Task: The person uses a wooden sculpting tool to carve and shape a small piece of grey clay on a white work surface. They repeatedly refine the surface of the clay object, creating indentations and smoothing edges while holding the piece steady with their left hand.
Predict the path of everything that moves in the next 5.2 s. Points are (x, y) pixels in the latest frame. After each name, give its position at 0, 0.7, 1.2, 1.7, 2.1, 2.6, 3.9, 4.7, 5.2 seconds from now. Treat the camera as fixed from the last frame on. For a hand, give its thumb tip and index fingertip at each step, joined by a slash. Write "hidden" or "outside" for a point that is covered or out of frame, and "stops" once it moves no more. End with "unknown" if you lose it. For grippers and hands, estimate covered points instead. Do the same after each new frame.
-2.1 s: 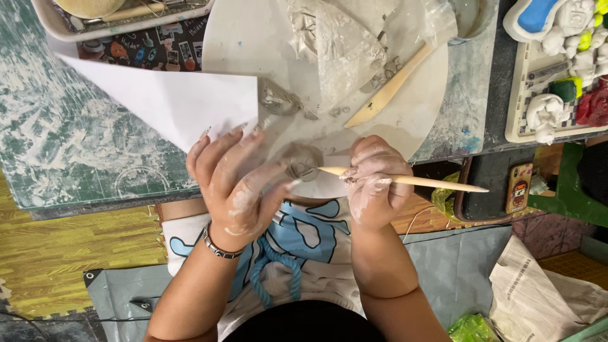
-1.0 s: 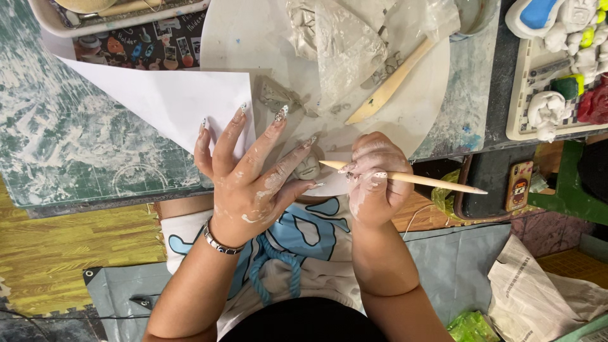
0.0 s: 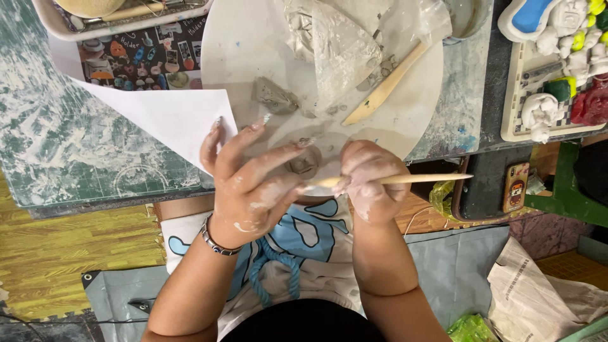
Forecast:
pointed wooden sculpting stick: (389, 180) (383, 179) (383, 178) (380, 176) (388, 176) (396, 182) (399, 181) (396, 165) (378, 170)
left hand: (311, 186)/(297, 181) (310, 185)/(292, 143) (311, 180)/(299, 147) (310, 179)/(299, 147) (301, 176)/(296, 172) (304, 185)/(293, 145) (321, 186)/(303, 137) (321, 181)/(304, 123) (315, 182)/(307, 135)
right hand: (367, 189)/(353, 180) (351, 180)/(342, 169) (352, 177)/(345, 167) (350, 175)/(341, 165) (370, 187)/(355, 174) (373, 188)/(357, 173) (390, 188)/(369, 170) (386, 167)/(379, 157) (355, 173)/(358, 164)

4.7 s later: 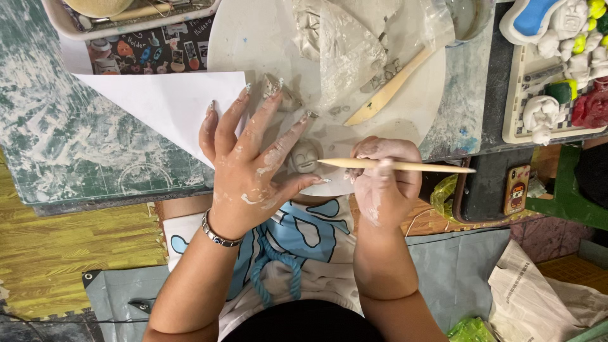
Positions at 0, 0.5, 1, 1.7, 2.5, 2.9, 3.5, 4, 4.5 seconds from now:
pointed wooden sculpting stick: (396, 165) (379, 170) (376, 174) (389, 192) (389, 194) (388, 191) (395, 181) (399, 181) (393, 184)
left hand: (322, 182)/(306, 124) (316, 182)/(309, 136) (315, 184)/(309, 137) (322, 180)/(307, 141) (322, 180)/(313, 142) (321, 181)/(313, 142) (324, 203)/(317, 182) (312, 191)/(293, 156) (317, 176)/(315, 145)
right hand: (387, 167)/(380, 157) (356, 174)/(359, 164) (353, 176)/(358, 168) (369, 202)/(358, 176) (362, 198)/(355, 177) (363, 198)/(352, 177) (384, 197)/(369, 176) (381, 190)/(373, 169) (369, 192)/(351, 173)

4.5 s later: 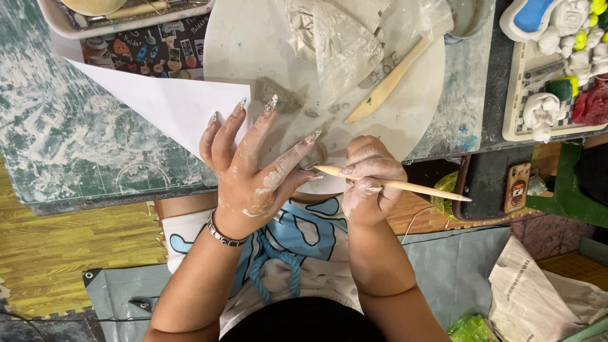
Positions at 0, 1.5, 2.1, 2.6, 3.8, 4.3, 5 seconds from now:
pointed wooden sculpting stick: (392, 183) (388, 202) (388, 201) (389, 199) (414, 185) (409, 186) (360, 186)
left hand: (316, 175)/(313, 144) (319, 177)/(317, 142) (319, 177)/(317, 142) (320, 177)/(317, 142) (322, 178)/(318, 144) (311, 188)/(302, 182) (311, 174)/(286, 127)
right hand: (368, 191)/(351, 172) (355, 198)/(343, 180) (350, 196)/(342, 179) (355, 194)/(346, 177) (398, 183)/(379, 172) (421, 202)/(386, 182) (337, 191)/(335, 174)

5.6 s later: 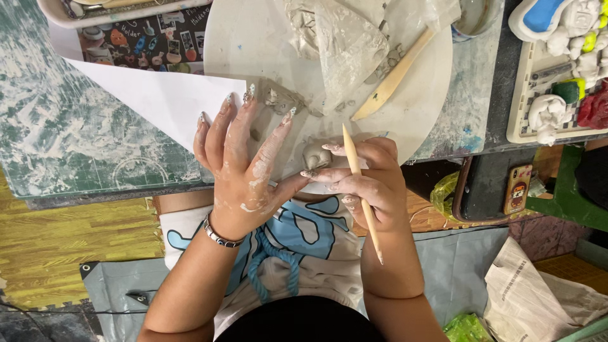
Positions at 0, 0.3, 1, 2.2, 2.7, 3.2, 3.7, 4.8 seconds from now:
pointed wooden sculpting stick: (362, 193) (369, 195) (376, 187) (407, 176) (351, 192) (413, 187) (413, 195) (390, 201)
left hand: (316, 174)/(290, 122) (314, 174)/(287, 119) (315, 175)/(284, 116) (323, 179)/(289, 113) (323, 175)/(316, 122) (338, 172)/(313, 132) (338, 172)/(318, 138) (337, 165)/(309, 143)
right hand: (341, 200)/(337, 187) (345, 197)/(342, 188) (355, 193)/(345, 178) (412, 184)/(386, 167) (336, 201)/(337, 186) (403, 188)/(399, 163) (381, 195)/(371, 168) (352, 186)/(352, 166)

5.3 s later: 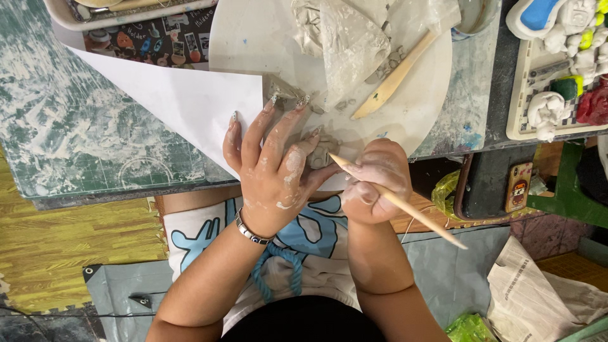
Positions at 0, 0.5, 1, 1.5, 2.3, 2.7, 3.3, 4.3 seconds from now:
pointed wooden sculpting stick: (397, 200) (392, 196) (388, 201) (421, 187) (359, 180) (355, 181) (339, 196) (385, 201)
left hand: (339, 166)/(313, 138) (338, 166)/(313, 140) (338, 166)/(312, 137) (338, 165)/(315, 136) (313, 171)/(312, 128) (312, 170)/(311, 127) (299, 171)/(312, 129) (330, 168)/(318, 133)
right hand: (359, 191)/(352, 168) (356, 184)/(354, 164) (351, 184)/(348, 165) (404, 181)/(396, 158) (332, 183)/(340, 166) (329, 187)/(340, 171) (309, 208)/(319, 183) (366, 197)/(373, 192)

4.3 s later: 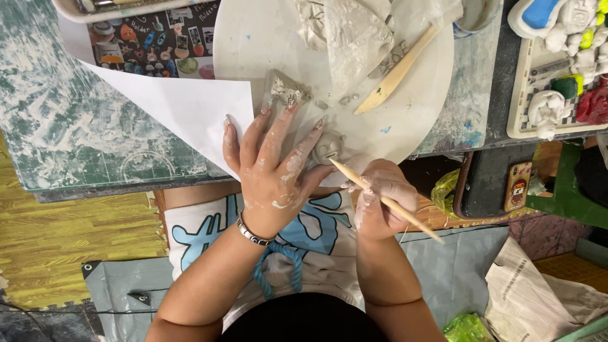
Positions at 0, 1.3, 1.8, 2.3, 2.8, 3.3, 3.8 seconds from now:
pointed wooden sculpting stick: (386, 199) (382, 203) (415, 197) (410, 189) (399, 184) (402, 176) (402, 174)
left hand: (331, 166)/(319, 130) (330, 167)/(317, 132) (319, 192)/(305, 184) (319, 166)/(308, 129) (319, 155)/(290, 106) (320, 158)/(287, 105) (321, 153)/(284, 101)
right hand: (367, 195)/(374, 190) (366, 201)/(372, 190) (406, 193)/(397, 185) (373, 180)/(366, 165) (362, 178)/(362, 162) (364, 173)/(362, 161) (365, 170)/(366, 158)

